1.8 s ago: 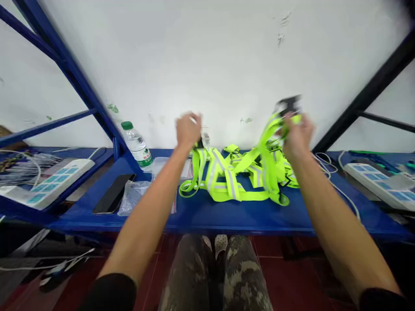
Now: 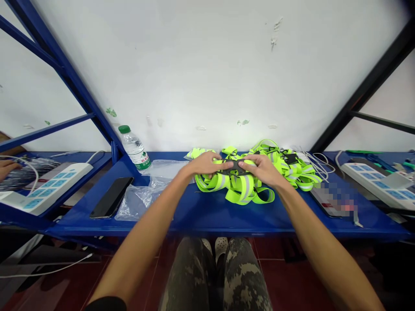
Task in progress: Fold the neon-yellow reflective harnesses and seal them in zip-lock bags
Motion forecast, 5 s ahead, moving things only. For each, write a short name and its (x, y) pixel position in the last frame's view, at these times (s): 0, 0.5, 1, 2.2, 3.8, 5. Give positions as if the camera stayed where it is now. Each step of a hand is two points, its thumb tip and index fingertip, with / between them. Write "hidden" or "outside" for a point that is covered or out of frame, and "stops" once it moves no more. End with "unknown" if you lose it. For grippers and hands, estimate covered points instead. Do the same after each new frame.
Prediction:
neon-yellow reflective harness: (235, 178) (234, 171) (232, 167) (232, 178) (230, 184) (236, 174)
left hand: (230, 167)/(221, 171) (204, 157)/(189, 154) (200, 147)/(189, 139) (205, 142)/(202, 146) (194, 155)/(187, 154) (185, 148)/(184, 147)
right hand: (238, 165)/(239, 169) (259, 167)/(273, 173) (267, 157)/(272, 159) (249, 166)/(245, 159) (265, 155)/(270, 149) (283, 148)/(287, 150)

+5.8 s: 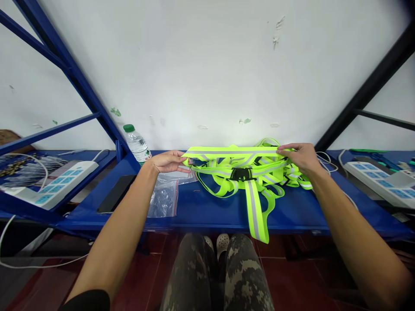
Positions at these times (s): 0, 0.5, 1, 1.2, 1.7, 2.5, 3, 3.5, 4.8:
neon-yellow reflective harness: (239, 173) (234, 175) (236, 170) (243, 169) (246, 162) (237, 174) (232, 173) (236, 169) (228, 162)
left hand: (187, 160)/(186, 160) (190, 154)/(190, 152) (183, 157)/(194, 146) (191, 157)/(199, 158) (198, 160)/(198, 157) (238, 144)/(248, 141) (254, 184)/(235, 167) (238, 179)/(238, 162) (196, 142)/(211, 137)

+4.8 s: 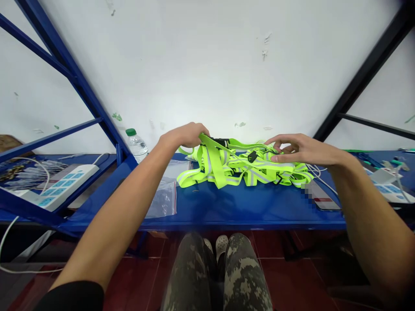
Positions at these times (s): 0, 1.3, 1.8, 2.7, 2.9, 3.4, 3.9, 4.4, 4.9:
neon-yellow reflective harness: (224, 162) (228, 166) (220, 162) (220, 177) (221, 178) (226, 179) (226, 179) (225, 180) (222, 178)
left hand: (195, 144)/(208, 140) (212, 136)/(217, 136) (186, 170)/(199, 163) (204, 198)/(212, 188) (213, 201)/(215, 187) (229, 204)/(220, 189) (228, 201)/(229, 190) (244, 206)/(241, 199) (236, 198)/(240, 192)

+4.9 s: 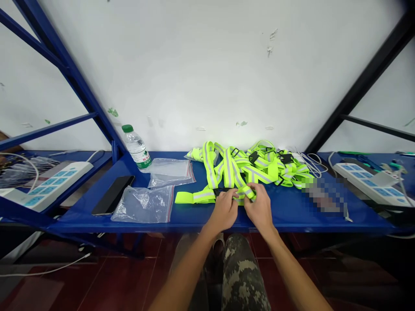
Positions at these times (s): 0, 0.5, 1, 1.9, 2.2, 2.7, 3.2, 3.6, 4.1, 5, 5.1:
neon-yellow reflective harness: (223, 178) (221, 178) (220, 177) (219, 178) (214, 178) (214, 176) (216, 176) (219, 174) (219, 176) (216, 176) (216, 178)
left hand: (238, 200)/(241, 193) (232, 194)/(229, 188) (221, 195)/(220, 185) (208, 214)/(206, 206) (201, 212)/(203, 206) (187, 212)/(196, 187) (200, 182)/(202, 171) (233, 198)/(230, 187) (236, 207)/(235, 191) (214, 204)/(220, 189) (215, 204)/(220, 190)
right hand: (246, 195)/(246, 186) (238, 198)/(236, 184) (237, 201)/(226, 196) (235, 195)/(227, 190) (226, 199)/(221, 199) (225, 195)/(224, 183) (228, 199)/(221, 191) (230, 204)/(225, 201) (237, 198)/(240, 195) (232, 198)/(224, 189) (231, 192)/(225, 186)

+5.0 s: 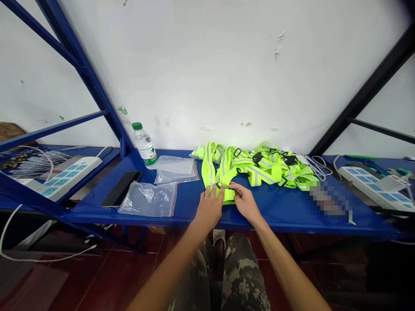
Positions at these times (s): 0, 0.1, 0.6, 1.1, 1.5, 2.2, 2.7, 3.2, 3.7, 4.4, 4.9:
neon-yellow reflective harness: (220, 175) (220, 176) (219, 179) (218, 179) (219, 179) (220, 174) (216, 175) (215, 175) (214, 178) (215, 187) (216, 178)
left hand: (218, 201)/(223, 187) (218, 202)/(224, 188) (226, 210)/(232, 192) (234, 212)/(234, 194) (235, 214)/(234, 196) (236, 221)/(235, 200) (232, 209)/(234, 194) (220, 211)/(228, 194) (231, 224)/(230, 201) (226, 226)/(227, 210) (229, 199)/(217, 198)
right hand: (235, 196)/(228, 187) (235, 191)/(229, 184) (220, 176)/(216, 175) (231, 170)/(229, 167) (224, 156)/(228, 146) (222, 140)/(223, 128) (231, 182)/(229, 176) (230, 211)/(225, 203) (231, 215)/(223, 207) (234, 225)/(224, 216) (231, 196)/(225, 196)

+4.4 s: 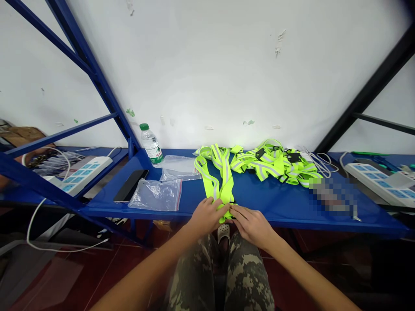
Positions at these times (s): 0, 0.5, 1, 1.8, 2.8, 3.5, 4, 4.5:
neon-yellow reflective harness: (218, 183) (219, 174) (222, 174) (222, 176) (229, 179) (230, 178) (229, 176) (228, 175)
left hand: (228, 220)/(229, 205) (231, 194)/(220, 194) (230, 182)/(225, 182) (230, 184)/(227, 186) (237, 193)/(235, 196) (232, 189)/(233, 180) (227, 186)/(228, 188) (226, 174)/(224, 183)
right hand: (237, 218)/(226, 210) (233, 191)/(227, 191) (232, 183)/(229, 184) unknown

